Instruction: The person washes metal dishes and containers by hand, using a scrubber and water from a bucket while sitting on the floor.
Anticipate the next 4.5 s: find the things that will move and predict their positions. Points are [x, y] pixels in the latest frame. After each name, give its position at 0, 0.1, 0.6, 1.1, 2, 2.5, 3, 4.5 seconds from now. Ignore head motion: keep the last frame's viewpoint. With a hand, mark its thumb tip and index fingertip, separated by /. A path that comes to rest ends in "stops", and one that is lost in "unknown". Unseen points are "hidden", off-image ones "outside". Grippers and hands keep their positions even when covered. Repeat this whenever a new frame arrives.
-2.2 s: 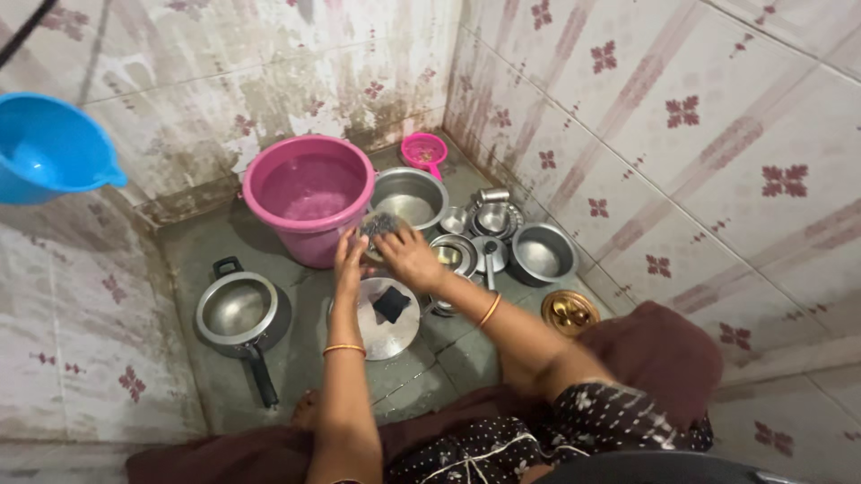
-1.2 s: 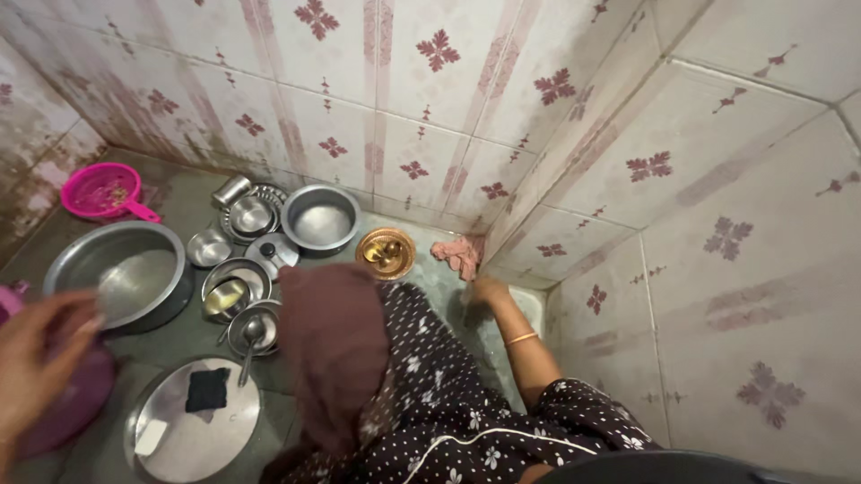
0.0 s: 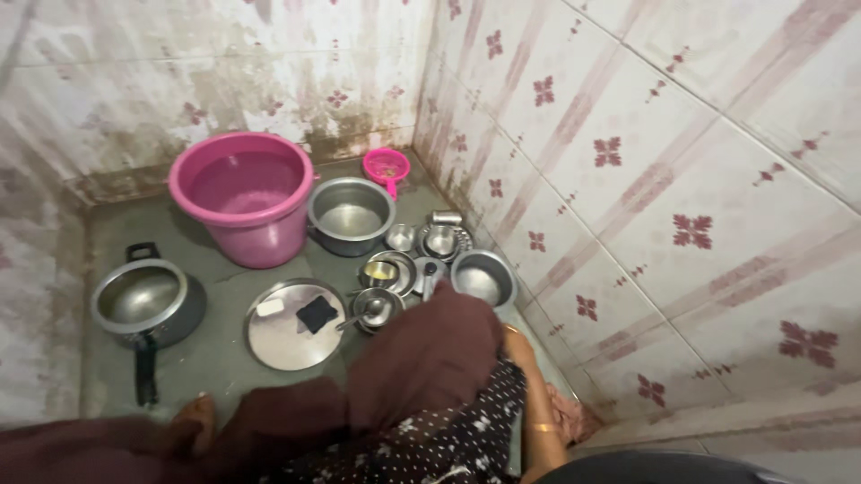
dark scrub pad: [316, 315] [316, 315] [316, 315] [316, 315] [316, 315] [316, 315] [328, 311] [332, 331]
large round steel plate: [295, 324] [295, 324] [295, 324] [295, 324] [295, 324] [295, 324] [295, 324] [338, 359]
left hand: [231, 289]/[237, 272] [190, 279]/[195, 261] [299, 282]/[311, 273] [253, 337]/[252, 338] [276, 266]/[277, 263] [284, 261]/[288, 262] [264, 320]/[246, 313] [297, 353]/[301, 338]
right hand: [496, 333]/[494, 324] [514, 333]/[513, 318] [503, 362]/[511, 358] [474, 232]/[470, 218] [264, 198]/[274, 162] [275, 247]/[269, 243] [301, 329]/[306, 299] [315, 350]/[306, 331]

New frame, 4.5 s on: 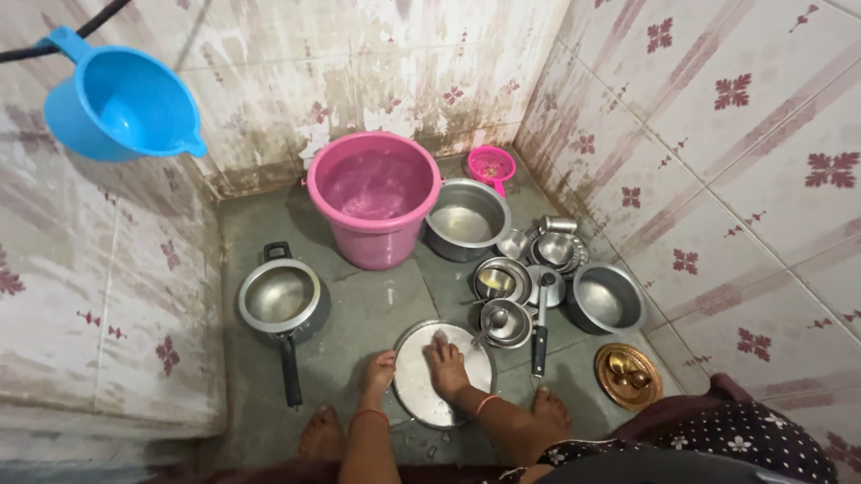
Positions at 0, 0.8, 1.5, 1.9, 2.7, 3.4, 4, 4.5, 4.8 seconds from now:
pale soap bar: hidden hidden [438, 348] [440, 348] [425, 357] [418, 388] [434, 403] [432, 411] [432, 411]
left hand: [395, 363]/[397, 347] [415, 340]/[418, 332] [412, 354]/[414, 345] [411, 352]/[412, 344] [429, 346]/[424, 339] [432, 384]/[430, 375] [431, 402]/[438, 393] [424, 364]/[425, 351] [442, 357]/[435, 342]
right hand: [428, 366]/[418, 346] [433, 370]/[426, 354] [436, 330]/[435, 343] [432, 360]/[429, 335] [430, 349]/[432, 351] [431, 356]/[437, 335] [443, 338]/[449, 338] [432, 348]/[429, 338] [434, 337]/[430, 348]

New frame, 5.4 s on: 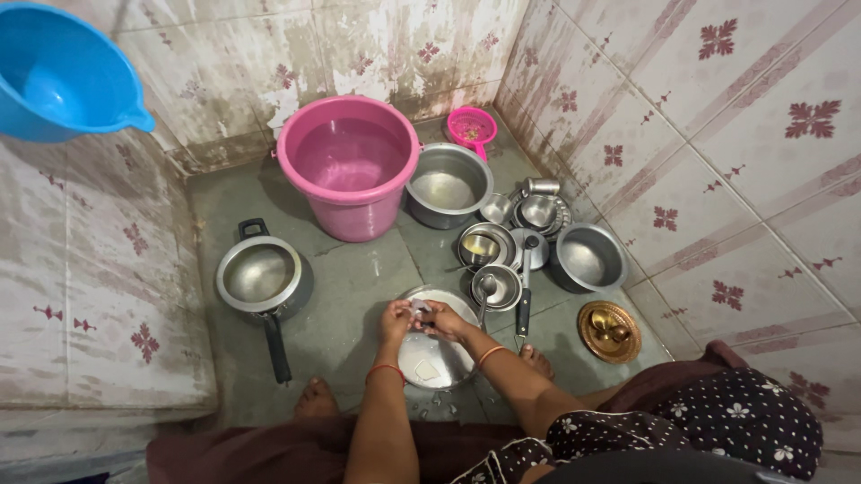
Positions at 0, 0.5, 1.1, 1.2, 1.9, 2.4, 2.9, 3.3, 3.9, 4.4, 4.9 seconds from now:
left hand: [411, 305]/[409, 297] [419, 305]/[413, 291] [408, 314]/[404, 301] [412, 315]/[407, 301] [415, 303]/[416, 297] [424, 313]/[418, 302] [419, 318]/[417, 305] [412, 309]/[405, 301] [418, 316]/[417, 303] [400, 309]/[401, 298] [395, 310]/[394, 296]

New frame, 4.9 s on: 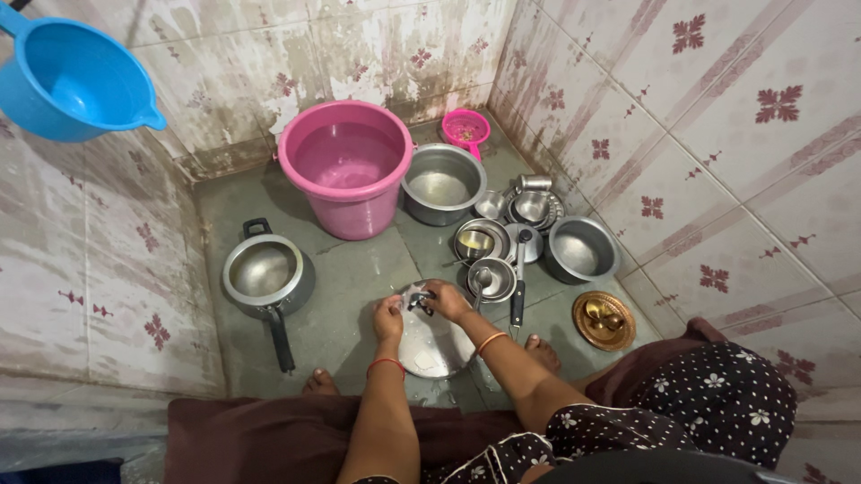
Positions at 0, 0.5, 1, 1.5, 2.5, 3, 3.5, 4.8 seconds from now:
dark scrub pad: [417, 300] [418, 291] [414, 325] [424, 302] [438, 324] [457, 301] [476, 278] [420, 294]
long steel spoon: [480, 290] [480, 290] [480, 290] [480, 290] [480, 290] [482, 285] [464, 242] [403, 300]
left hand: [396, 302]/[395, 288] [409, 312]/[406, 299] [389, 322]/[384, 310] [388, 281]/[389, 272] [450, 286]/[447, 280] [476, 282]/[477, 286] [458, 231]/[459, 223] [411, 305]/[405, 307]
right hand: [424, 302]/[423, 289] [428, 293]/[424, 283] [404, 325]/[403, 311] [425, 308]/[426, 300] [426, 320]/[425, 310] [436, 311]/[436, 305] [463, 274]/[462, 270] [420, 291]/[418, 287]

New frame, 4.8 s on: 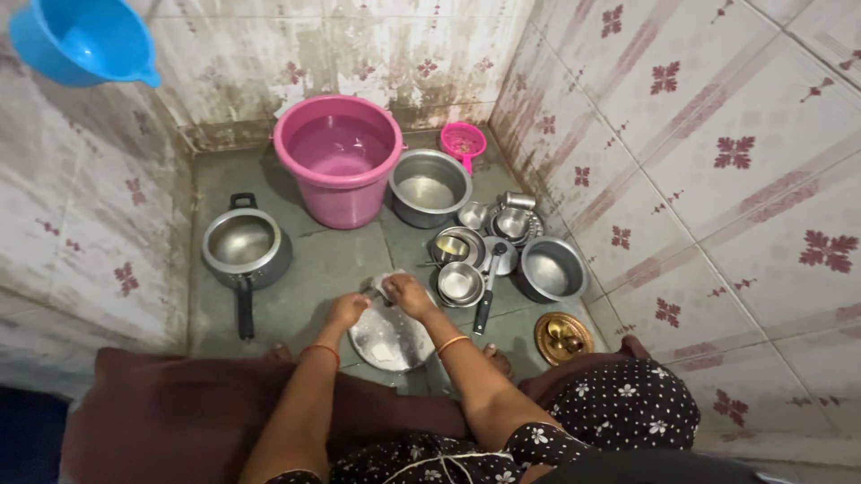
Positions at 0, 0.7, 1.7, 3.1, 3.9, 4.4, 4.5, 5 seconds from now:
dark scrub pad: [386, 289] [377, 311] [386, 304] [415, 278] [384, 284] [384, 295] [386, 302] [389, 292]
long steel spoon: [370, 293] [350, 293] [374, 290] [401, 285] [378, 278] [377, 281] [366, 276] [386, 284]
left hand: [376, 298]/[371, 300] [370, 304]/[372, 302] [376, 290]/[377, 290] [399, 291]/[393, 292] [377, 256]/[373, 252] [363, 248]/[361, 250] [346, 242]/[345, 244] [370, 248]/[369, 250]
right hand: [386, 286]/[386, 283] [376, 314]/[376, 297] [387, 313]/[381, 295] [419, 260]/[413, 271] [379, 289]/[389, 282] [376, 281]/[374, 287] [376, 290]/[376, 298] [382, 275]/[381, 280]

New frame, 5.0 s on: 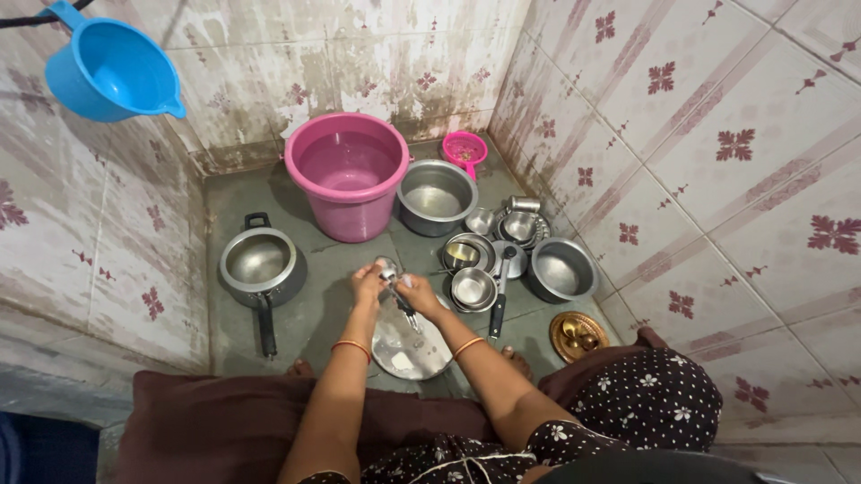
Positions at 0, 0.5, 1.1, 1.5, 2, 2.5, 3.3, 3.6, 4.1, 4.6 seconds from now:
dark scrub pad: [401, 298] [403, 306] [412, 314] [467, 295] [479, 298] [439, 302] [415, 323] [418, 317] [408, 320] [390, 284]
long steel spoon: [398, 290] [379, 270] [370, 266] [370, 307] [363, 268] [369, 261] stops
small steel bowl: [471, 289] [471, 289] [471, 289] [472, 282] [467, 282] [419, 296] [381, 284] [381, 282] [384, 291] [386, 284]
left hand: [381, 256]/[380, 257] [367, 249]/[370, 247] [371, 254]/[376, 248] [367, 310]/[365, 306] [366, 309]/[368, 288] [410, 304]/[419, 290] [384, 271]/[380, 281] [382, 270]/[378, 278] [386, 269]/[384, 281] [381, 256]/[395, 264]
right hand: [394, 281]/[393, 287] [395, 291]/[392, 295] [398, 311]/[402, 310] [458, 292]/[462, 282] [473, 290]/[471, 287] [425, 290]/[424, 286] [417, 321]/[421, 307] [417, 310]/[420, 300] [403, 314]/[407, 305] [386, 286]/[395, 276]

